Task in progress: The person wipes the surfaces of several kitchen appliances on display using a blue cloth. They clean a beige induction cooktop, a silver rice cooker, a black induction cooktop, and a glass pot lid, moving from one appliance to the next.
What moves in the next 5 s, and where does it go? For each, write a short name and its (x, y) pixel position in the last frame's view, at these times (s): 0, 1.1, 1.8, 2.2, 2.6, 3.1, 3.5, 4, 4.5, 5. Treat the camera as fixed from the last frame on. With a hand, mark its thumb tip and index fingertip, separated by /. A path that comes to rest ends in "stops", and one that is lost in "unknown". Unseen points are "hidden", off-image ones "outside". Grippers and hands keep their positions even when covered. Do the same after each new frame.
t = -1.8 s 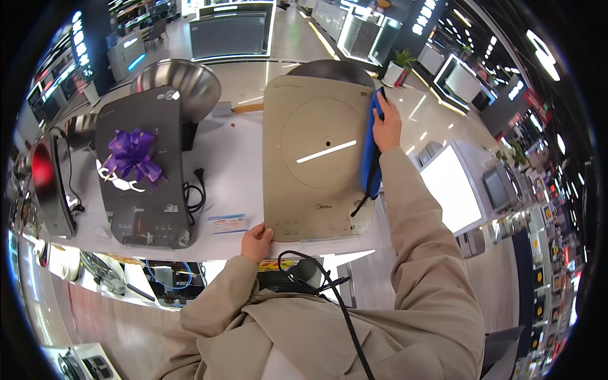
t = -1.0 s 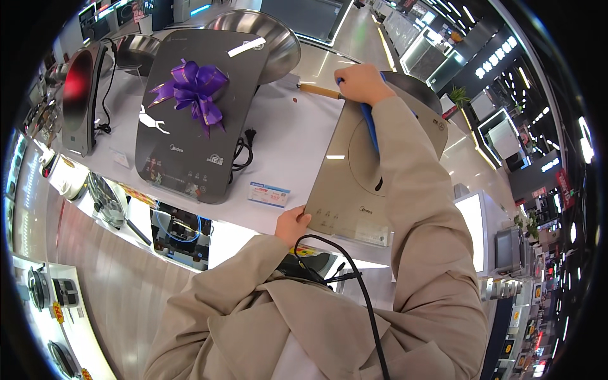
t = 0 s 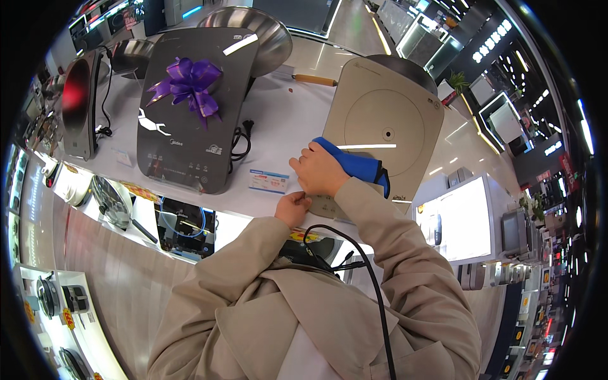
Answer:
blue and dark gray cleaning cloth: (353, 163) (346, 201) (368, 212) (399, 219) (444, 162) (407, 155) (383, 206) (379, 226) (348, 211) (385, 231)
left hand: (308, 199)/(309, 194) (288, 201)/(292, 182) (307, 193)/(303, 176) (300, 191)/(302, 180) stops
right hand: (303, 174)/(301, 167) (304, 218)/(295, 210) (354, 241)/(345, 234) (407, 238)/(399, 227) (476, 151)/(479, 146) (427, 126)/(441, 117) (409, 184)/(413, 181) (369, 230)/(382, 216) (343, 225)/(339, 215) (382, 236)/(381, 227)

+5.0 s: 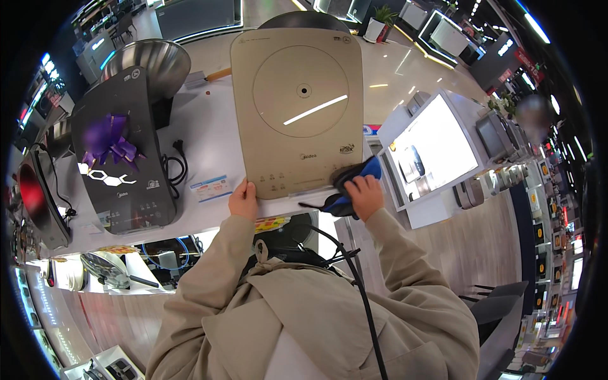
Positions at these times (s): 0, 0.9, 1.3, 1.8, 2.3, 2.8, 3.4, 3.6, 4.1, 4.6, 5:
blue and dark gray cleaning cloth: (351, 185) (348, 160) (352, 173) (361, 169) (367, 73) (302, 39) (258, 106) (263, 62) (312, 54) (352, 70) (338, 150)
left hand: (250, 183)/(249, 176) (251, 185)/(248, 177) (252, 184)/(252, 177) (252, 186)/(251, 177) (254, 189)/(252, 181) (258, 189)/(255, 180) (257, 187)/(254, 181) (255, 190)/(251, 184) (243, 188)/(245, 182) (239, 188)/(240, 181) (235, 183)/(240, 177)
right hand: (351, 192)/(345, 184) (333, 190)/(337, 166) (352, 190)/(339, 178) (362, 151)/(361, 142) (371, 56)/(371, 46) (259, 35)/(248, 31) (239, 141)/(239, 138) (233, 85)/(217, 79) (275, 54)/(264, 36) (342, 84)/(355, 59) (335, 151)/(349, 136)

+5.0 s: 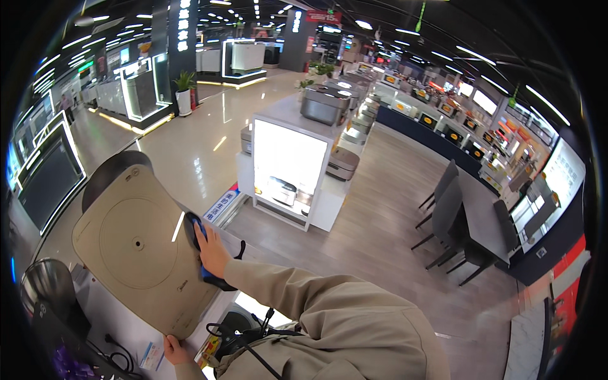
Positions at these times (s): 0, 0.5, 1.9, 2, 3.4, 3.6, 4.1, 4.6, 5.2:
blue and dark gray cleaning cloth: (204, 252) (220, 267) (238, 259) (235, 261) (301, 299) (303, 324) (298, 333) (299, 324) (268, 301)
left hand: (167, 335)/(166, 326) (163, 333)/(163, 326) (174, 323)/(173, 317) (174, 326)/(172, 320) (184, 353)/(176, 342) outside outside outside/(228, 379) (211, 365)/(202, 356)
right hand: (203, 254)/(202, 234) (218, 271)/(219, 246) (241, 283)/(235, 270) (238, 289)/(232, 278) (299, 279)/(294, 282) (303, 301)/(297, 305) (294, 314)/(291, 317) (303, 306)/(292, 312) (280, 289)/(263, 289)

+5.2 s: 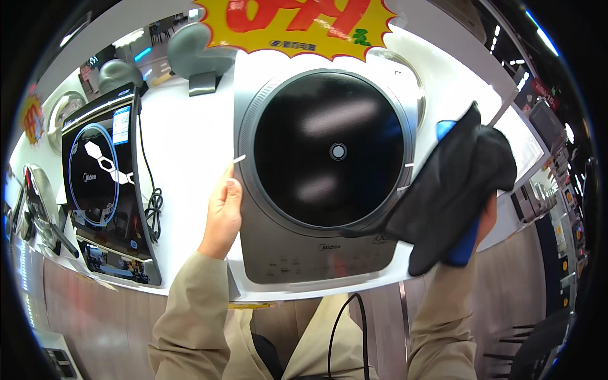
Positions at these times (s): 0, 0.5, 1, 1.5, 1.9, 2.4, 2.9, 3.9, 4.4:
blue and dark gray cleaning cloth: (452, 190) (341, 116) (294, 97) (302, 109) (302, 102) (359, 109) (391, 119) (363, 110) (309, 121)
left hand: (235, 178)/(242, 161) (255, 170)/(248, 142) (255, 167)/(250, 142) (254, 168)/(249, 142) (257, 169)/(251, 143) (248, 170)/(246, 144) (247, 171)/(244, 144) (249, 169)/(247, 143) (251, 168)/(248, 143)
right hand: (493, 181)/(476, 150) (311, 55)/(322, 56) (249, 111)/(232, 92) (263, 61)/(279, 46) (250, 61)/(272, 47) (326, 54)/(343, 46) (396, 72)/(398, 59) (340, 58)/(338, 50) (250, 115)/(238, 99)

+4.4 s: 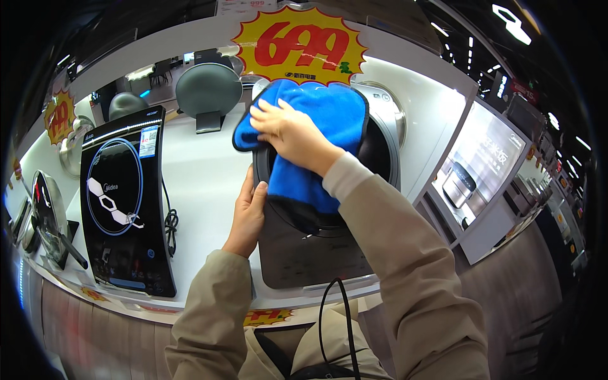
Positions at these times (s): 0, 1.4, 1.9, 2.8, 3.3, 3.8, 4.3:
blue and dark gray cleaning cloth: (309, 141) (335, 161) (375, 183) (378, 215) (316, 178) (425, 271) (424, 207)
left hand: (262, 182)/(258, 164) (271, 242)/(258, 210) stops
right hand: (261, 137)/(250, 124) (300, 134)/(297, 109) (360, 144)/(366, 119) (377, 185)/(374, 159) (289, 188)/(274, 160) (439, 224)/(426, 216) (449, 129)/(452, 120)

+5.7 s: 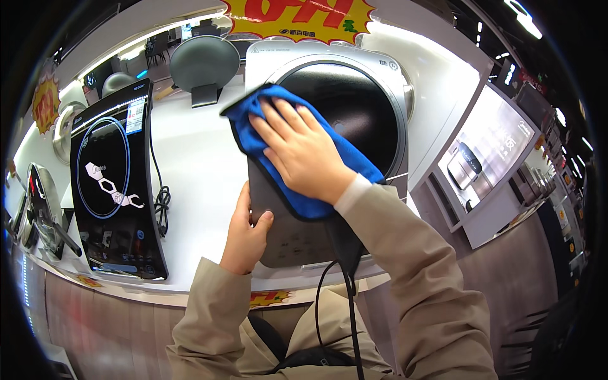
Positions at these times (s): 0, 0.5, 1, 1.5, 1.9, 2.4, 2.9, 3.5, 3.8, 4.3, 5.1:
blue and dark gray cleaning cloth: (304, 157) (303, 144) (378, 172) (322, 124) (375, 171) (386, 185) (385, 228) (388, 206) (393, 149) (304, 96) (309, 89)
right hand: (269, 152)/(259, 120) (274, 131)/(270, 96) (357, 141)/(368, 110) (294, 93)/(299, 63) (389, 112)/(404, 105) (400, 114)/(400, 121) (397, 171)/(400, 178) (383, 158)/(403, 133) (368, 99)/(377, 74) (235, 101)/(247, 100) (276, 46)/(275, 47)

